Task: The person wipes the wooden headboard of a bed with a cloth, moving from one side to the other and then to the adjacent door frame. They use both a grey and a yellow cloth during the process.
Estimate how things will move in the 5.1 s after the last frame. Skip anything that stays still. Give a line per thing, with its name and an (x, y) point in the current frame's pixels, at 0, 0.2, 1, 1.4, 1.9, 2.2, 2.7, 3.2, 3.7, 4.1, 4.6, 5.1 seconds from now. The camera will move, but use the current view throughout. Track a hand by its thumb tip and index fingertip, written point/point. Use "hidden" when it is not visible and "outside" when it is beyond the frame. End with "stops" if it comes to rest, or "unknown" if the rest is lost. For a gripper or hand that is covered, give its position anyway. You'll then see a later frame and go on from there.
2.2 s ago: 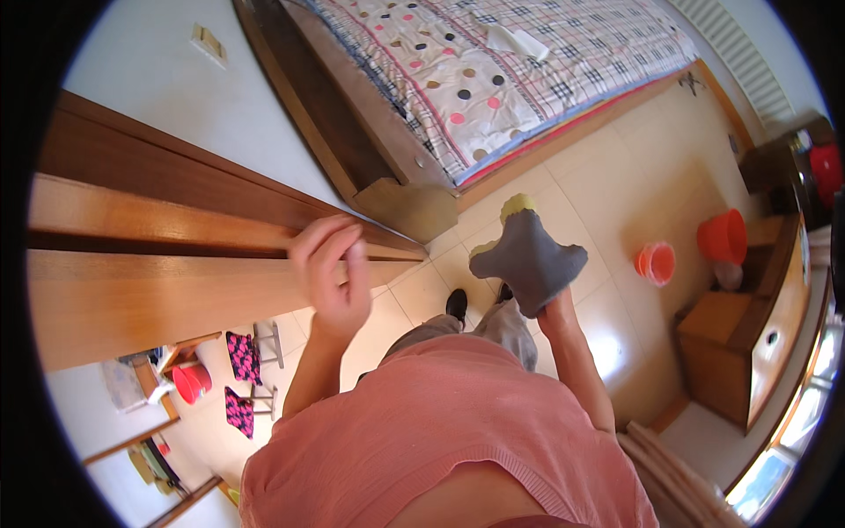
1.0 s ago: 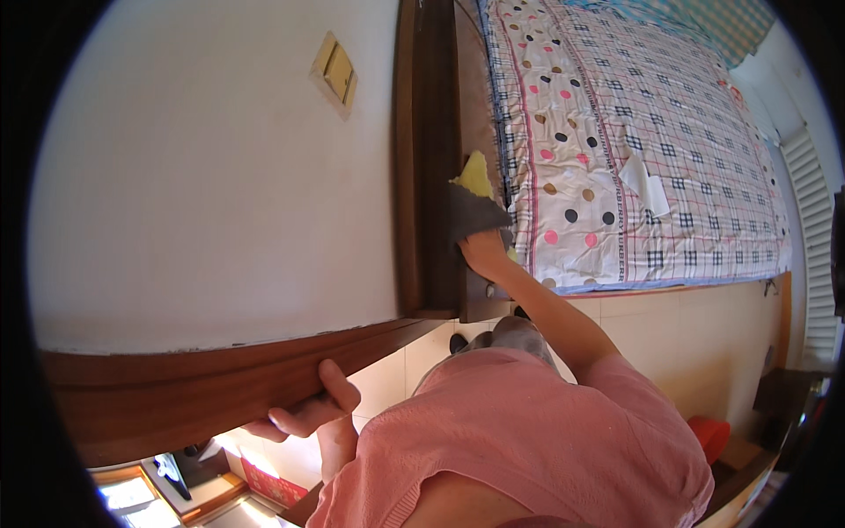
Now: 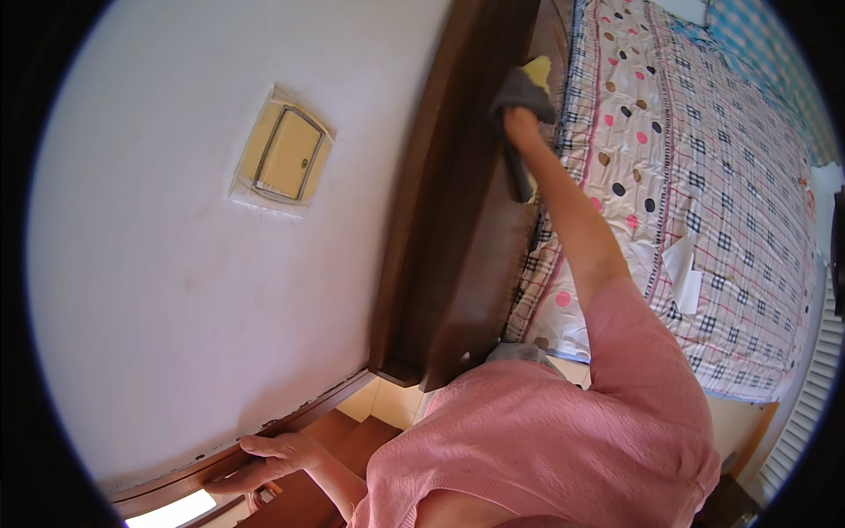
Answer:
grey and yellow two-sided cloth: (523, 95) (528, 98) (456, 92) (479, 2) (450, 83) (426, 184) (398, 298) (403, 290) (400, 260) (390, 253) (380, 264) (471, 169)
left hand: (234, 438)/(204, 482) (236, 444)/(207, 490) (235, 443)/(207, 485) (236, 444)/(210, 487) (241, 438)/(208, 485) (248, 429)/(208, 478) (253, 412)/(201, 461) (489, 442)/(473, 434) (585, 439)/(589, 436) (604, 378)/(607, 370) (585, 376)/(585, 363) (583, 386)/(579, 376)
right hand: (502, 103)/(506, 98) (521, 96)/(524, 94) (434, 109)/(440, 84) (451, 7)/(453, 6) (418, 103)/(423, 80) (399, 238)/(399, 223) (399, 338)/(378, 322) (418, 317)/(397, 310) (416, 285)/(399, 275) (407, 268)/(388, 261) (393, 270)/(376, 266) (465, 167)/(449, 159)

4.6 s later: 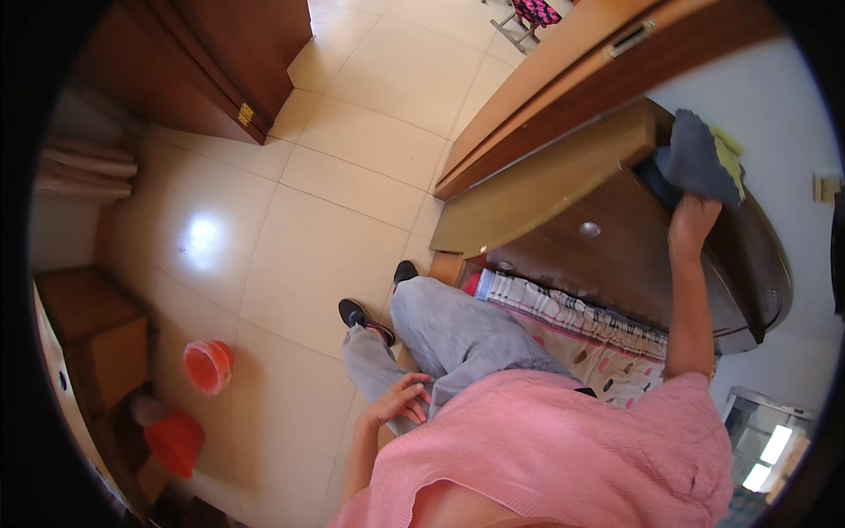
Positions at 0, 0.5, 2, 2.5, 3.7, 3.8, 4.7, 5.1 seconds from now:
grey and yellow two-sided cloth: (702, 161) (743, 264) (709, 278) (703, 237) (668, 231) (666, 228) (656, 234) (689, 257)
left hand: (420, 385)/(428, 379) (406, 386)/(410, 374) unknown
right hand: (692, 170)/(692, 154) (749, 260)/(755, 250) (716, 265)/(720, 264) (683, 241)/(689, 244) (676, 189)/(669, 190) (672, 183)/(665, 185) (671, 191)/(676, 191) (700, 244)/(712, 236)

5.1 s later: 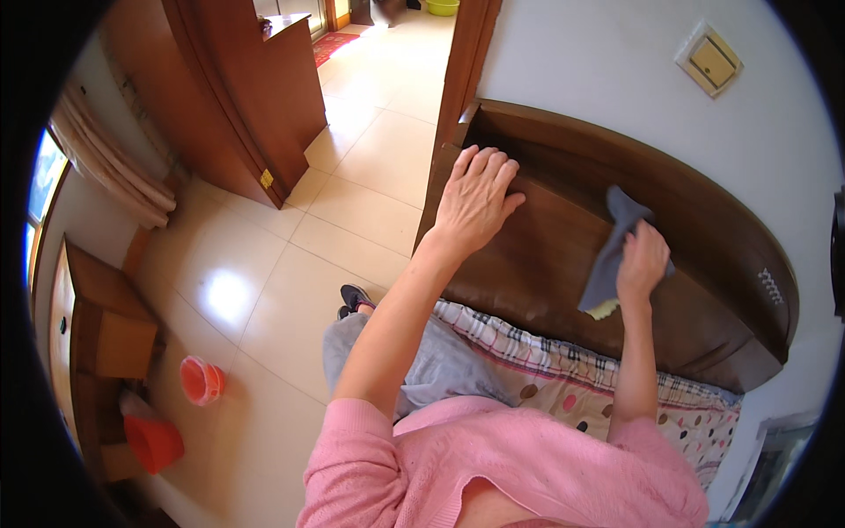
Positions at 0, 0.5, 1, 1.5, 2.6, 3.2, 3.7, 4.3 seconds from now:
grey and yellow two-sided cloth: (618, 251) (559, 207) (501, 255) (470, 160) (477, 145) (692, 199) (663, 186) (733, 268)
left hand: (517, 197)/(514, 163) (354, 353)/(332, 330) (353, 349)/(326, 332) (349, 349)/(327, 334) (347, 347)/(326, 334) (347, 343)/(326, 330) (409, 308)/(405, 298) (411, 300)/(406, 300)
right hand: (628, 234)/(637, 219) (559, 204)/(563, 189) (501, 274)/(491, 265) (450, 135)/(453, 134) (461, 110)/(455, 107) (712, 201)/(716, 177) (684, 181)/(683, 167) (738, 280)/(744, 274)

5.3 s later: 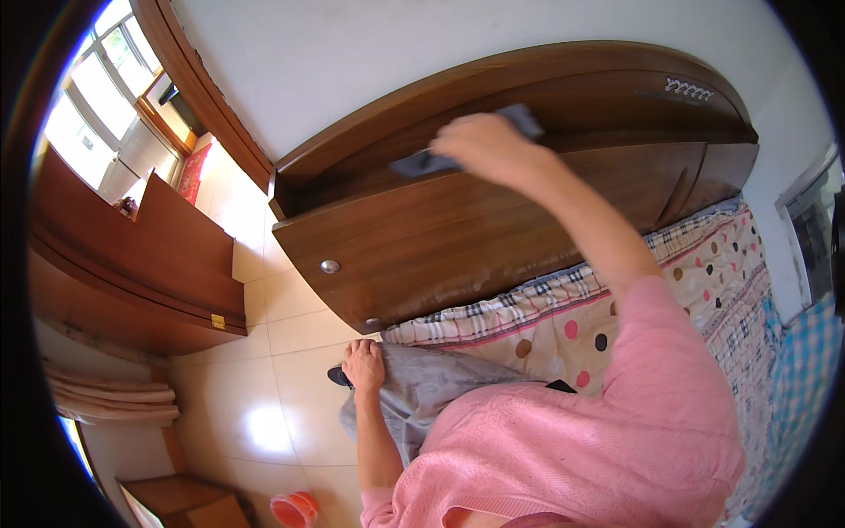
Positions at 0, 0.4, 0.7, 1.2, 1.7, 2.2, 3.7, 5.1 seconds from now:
grey and yellow two-sided cloth: (462, 145) (652, 155) (500, 151) (592, 150) (577, 187) (607, 241) (380, 302) (615, 201)
right hand: (453, 153)/(447, 154) (657, 144)/(662, 134) (501, 181)/(502, 161) (588, 173)/(589, 158) (555, 213)/(565, 197) (627, 225)/(636, 226) (392, 318)/(382, 317) (637, 179)/(656, 179)

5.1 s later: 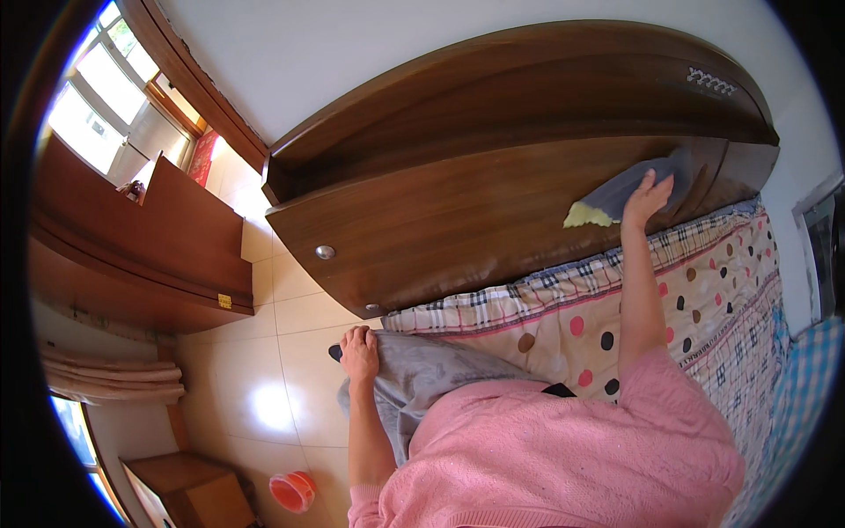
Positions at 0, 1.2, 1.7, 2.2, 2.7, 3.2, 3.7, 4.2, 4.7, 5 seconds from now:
grey and yellow two-sided cloth: (626, 193) (655, 113) (615, 64) (704, 73) (458, 52) (306, 125) (616, 63) (473, 91) (643, 91) (641, 102)
right hand: (650, 171)/(669, 172) (639, 121)/(648, 106) (631, 45)/(625, 24) (711, 52)/(714, 42) (448, 83)/(440, 71) (315, 141)/(302, 140) (633, 60)/(632, 38) (481, 100)/(471, 99) (657, 83)/(667, 68) (653, 85)/(662, 94)

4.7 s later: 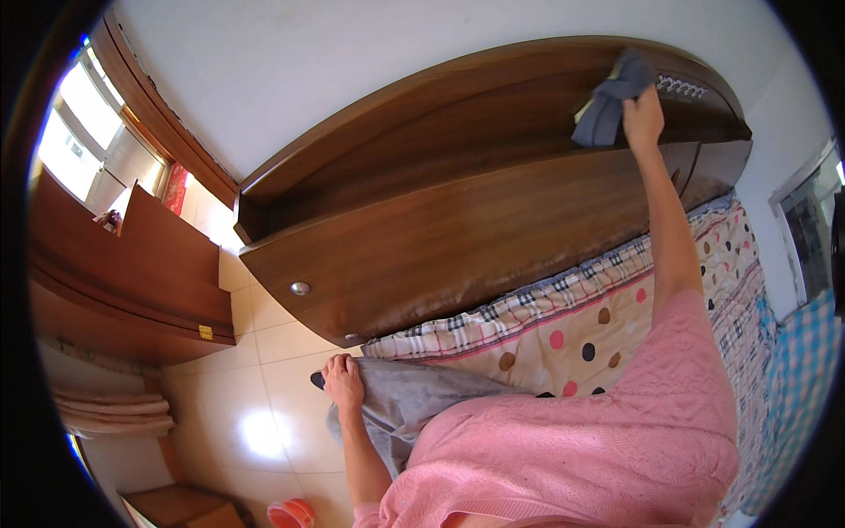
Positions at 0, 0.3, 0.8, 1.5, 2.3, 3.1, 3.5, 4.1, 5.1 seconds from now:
grey and yellow two-sided cloth: (611, 103) (609, 113) (411, 127) (485, 131) (654, 172) (644, 203) (601, 246) (373, 323) (233, 235)
left hand: (349, 358)/(349, 357) (351, 357)/(351, 356) (351, 358)/(350, 357) (349, 359)/(349, 357) (349, 357)/(349, 356) (344, 359)/(344, 358) (347, 359)/(346, 357) (412, 354)/(372, 331) (242, 250)/(232, 232)
right hand: (625, 93)/(635, 77) (621, 95)/(630, 103) (408, 161)/(412, 160) (513, 136)/(505, 135) (648, 178)/(658, 172) (655, 190)/(660, 190) (593, 249)/(604, 242) (401, 341)/(384, 332) (214, 210)/(213, 205)

